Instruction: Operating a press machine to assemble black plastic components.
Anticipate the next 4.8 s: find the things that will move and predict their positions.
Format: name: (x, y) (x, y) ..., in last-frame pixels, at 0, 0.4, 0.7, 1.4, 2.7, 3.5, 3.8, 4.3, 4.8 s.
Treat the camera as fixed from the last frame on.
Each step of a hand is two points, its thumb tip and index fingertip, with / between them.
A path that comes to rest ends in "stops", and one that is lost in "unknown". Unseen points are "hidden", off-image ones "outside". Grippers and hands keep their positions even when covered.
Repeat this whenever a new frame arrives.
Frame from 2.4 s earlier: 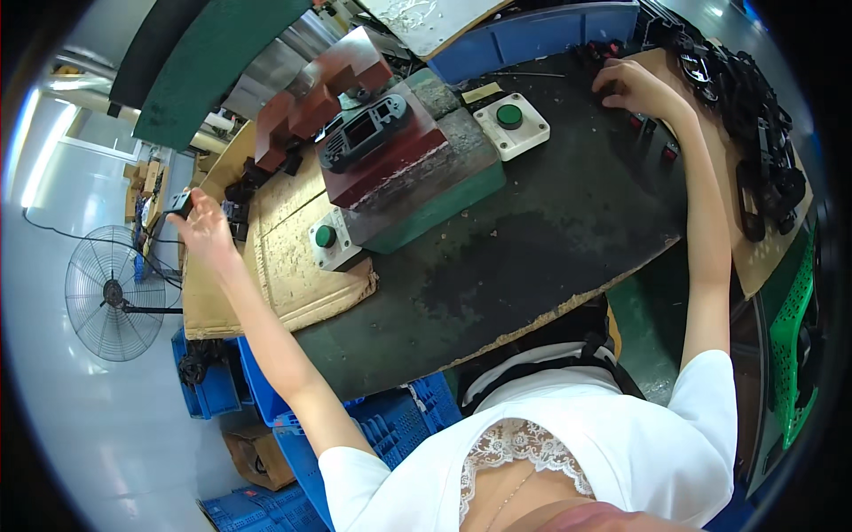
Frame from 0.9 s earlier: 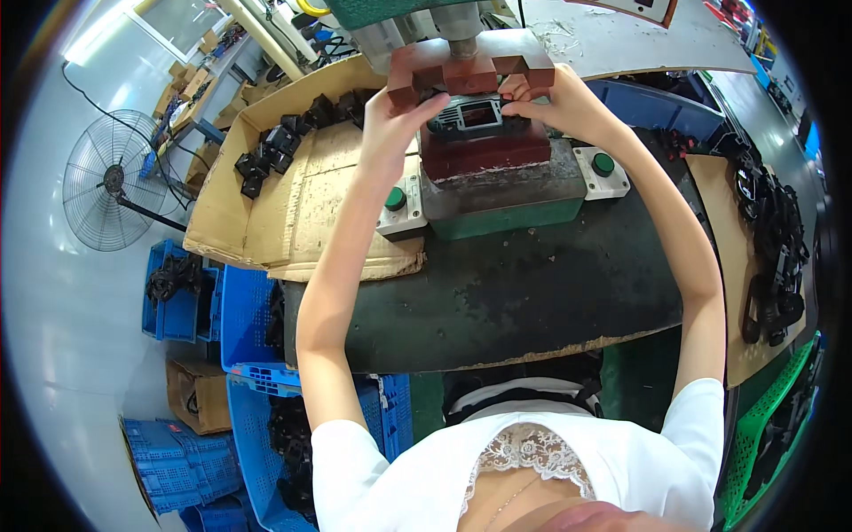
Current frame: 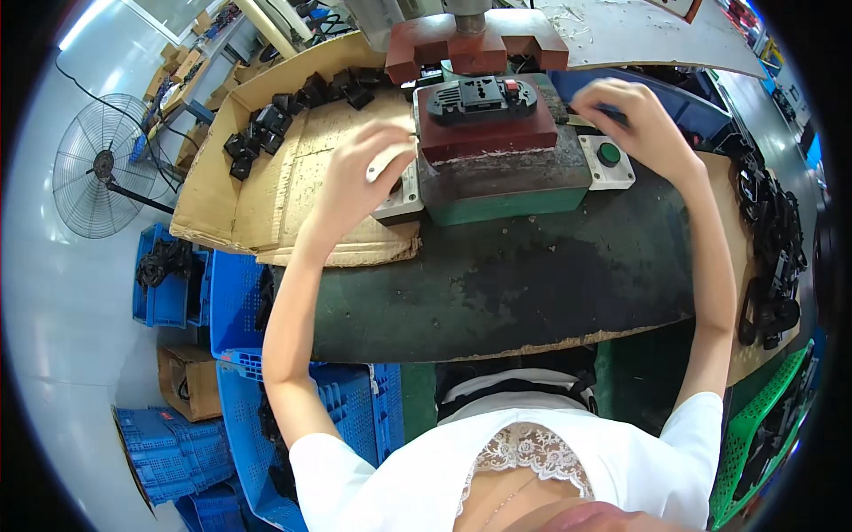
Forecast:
left hand: (412, 158)/(409, 143) (395, 184)/(389, 169) (397, 185)/(386, 177) (402, 188)/(388, 187) (397, 187)/(388, 184) (404, 192)/(400, 181) (402, 192)/(397, 185) (393, 196)/(386, 195) (405, 145)/(388, 109)
right hand: (589, 115)/(584, 105) (616, 164)/(617, 150) (611, 162)/(618, 153) (737, 169)/(736, 163) (523, 84)/(522, 72) (623, 170)/(612, 145) (616, 160)/(613, 139) (630, 151)/(631, 146) (735, 184)/(749, 189)

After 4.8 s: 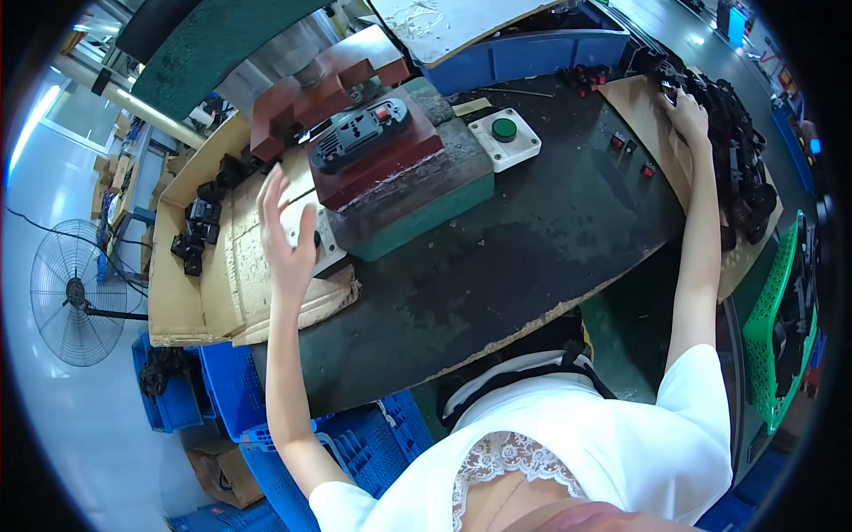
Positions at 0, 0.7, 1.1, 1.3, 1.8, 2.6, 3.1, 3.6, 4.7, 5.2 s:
black oval plastic housing: (359, 136) (360, 132) (339, 156) (324, 187) (260, 271) hidden hidden hidden hidden hidden
black oval plastic housing: hidden (682, 74) (629, 52) (527, 91) (362, 127) (349, 133) (346, 135) (369, 129) stops
black square socket module: (357, 129) (361, 130) (336, 155) (319, 189) (257, 274) hidden hidden hidden hidden hidden
black square socket module: hidden hidden hidden hidden hidden hidden (273, 155) (287, 171) hidden (299, 148)
small red rocker switch: (382, 114) (391, 114) (364, 130) (345, 165) (270, 254) hidden hidden hidden hidden hidden
left hand: (311, 202)/(285, 174) (362, 163)/(332, 127) (348, 193)/(311, 149) (337, 226)/(299, 179) (280, 299)/(233, 267) (226, 280)/(219, 270) (295, 158)/(269, 149) (305, 178)/(284, 169) (245, 159)/(252, 145) (306, 166)/(292, 138)
right hand: (662, 98)/(679, 96) (685, 76)/(702, 72) (642, 40)/(645, 20) (544, 46)/(546, 55) (379, 101)/(387, 73) (376, 140)/(386, 114) (375, 144)/(348, 105) (414, 129)/(375, 111) (600, 73)/(600, 73) (588, 100)/(581, 85)

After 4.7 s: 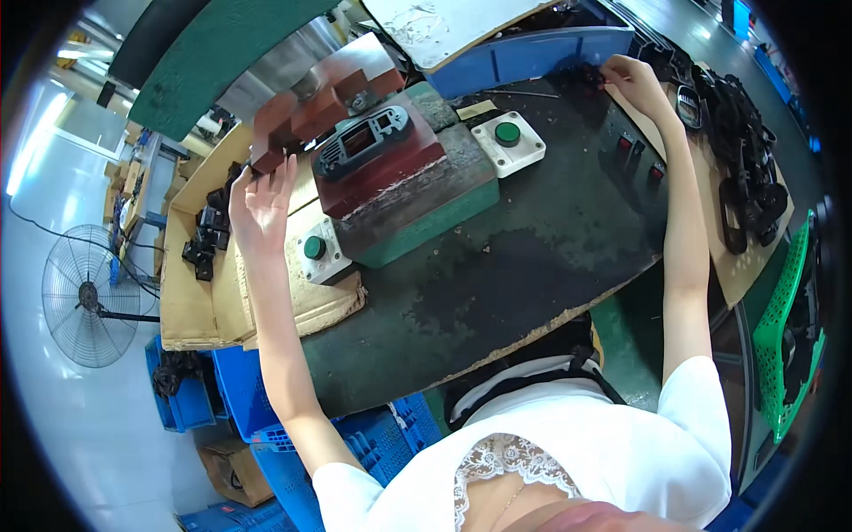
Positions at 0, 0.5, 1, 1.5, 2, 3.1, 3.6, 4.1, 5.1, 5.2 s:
black oval plastic housing: (362, 142) (362, 142) (362, 142) (362, 142) (362, 142) (362, 142) (362, 142) (362, 142) (332, 189) (313, 203)
black square socket module: hidden (300, 160) (346, 132) (350, 138) (356, 136) (356, 136) (356, 136) (356, 136) (333, 189) (315, 202)
small red rocker switch: hidden (590, 87) (560, 73) (385, 112) (379, 115) (379, 121) (379, 121) (379, 121) (360, 170) (340, 181)
left hand: (248, 172)/(255, 157) (307, 177)/(293, 150) (366, 143)/(343, 117) (362, 155)/(351, 133) (329, 262)/(323, 253) (334, 259)/(321, 263) (334, 258)/(322, 264) (322, 206)/(308, 191) (342, 216)/(297, 181) (329, 227)/(278, 196)
right hand: (603, 70)/(603, 70) (591, 98)/(584, 83) (562, 85)/(558, 68) (398, 114)/(391, 100) (393, 111)/(386, 102) (526, 139)/(515, 123) (527, 139)/(516, 124) (656, 88)/(658, 65) (645, 76)/(654, 68) (643, 79)/(660, 76)

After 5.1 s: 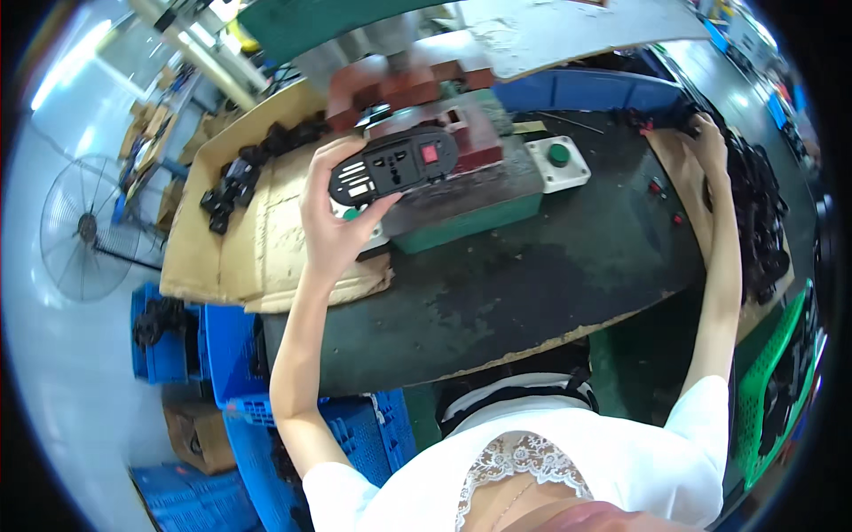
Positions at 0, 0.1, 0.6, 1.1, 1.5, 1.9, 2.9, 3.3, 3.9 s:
black oval plastic housing: (394, 165) (374, 172) (268, 253) (235, 344) hidden hidden hidden hidden hidden
black oval plastic housing: hidden hidden (696, 108) (447, 135) (430, 130) stops
black square socket module: (394, 165) (374, 172) (268, 255) (232, 345) hidden hidden hidden hidden hidden
black square socket module: hidden hidden hidden hidden hidden (221, 213) (236, 205) (271, 228) (279, 220)
small red rocker switch: (429, 153) (409, 158) (285, 237) (236, 326) hidden hidden hidden hidden hidden
left hand: (394, 194)/(361, 148) (379, 201)/(339, 157) (286, 271)/(237, 249) (251, 353)/(215, 344) (236, 365)/(206, 347) (238, 223)/(230, 203) (218, 200)/(237, 199) (255, 211)/(258, 217) (285, 232)/(272, 208)
right hand: (682, 132)/(692, 126) (680, 134)/(695, 134) (693, 123)/(710, 126) (499, 147)/(466, 120) (467, 134)/(434, 104) (531, 118)/(505, 81) (664, 131)/(652, 117) (670, 177)/(662, 170) (640, 166)/(631, 149)

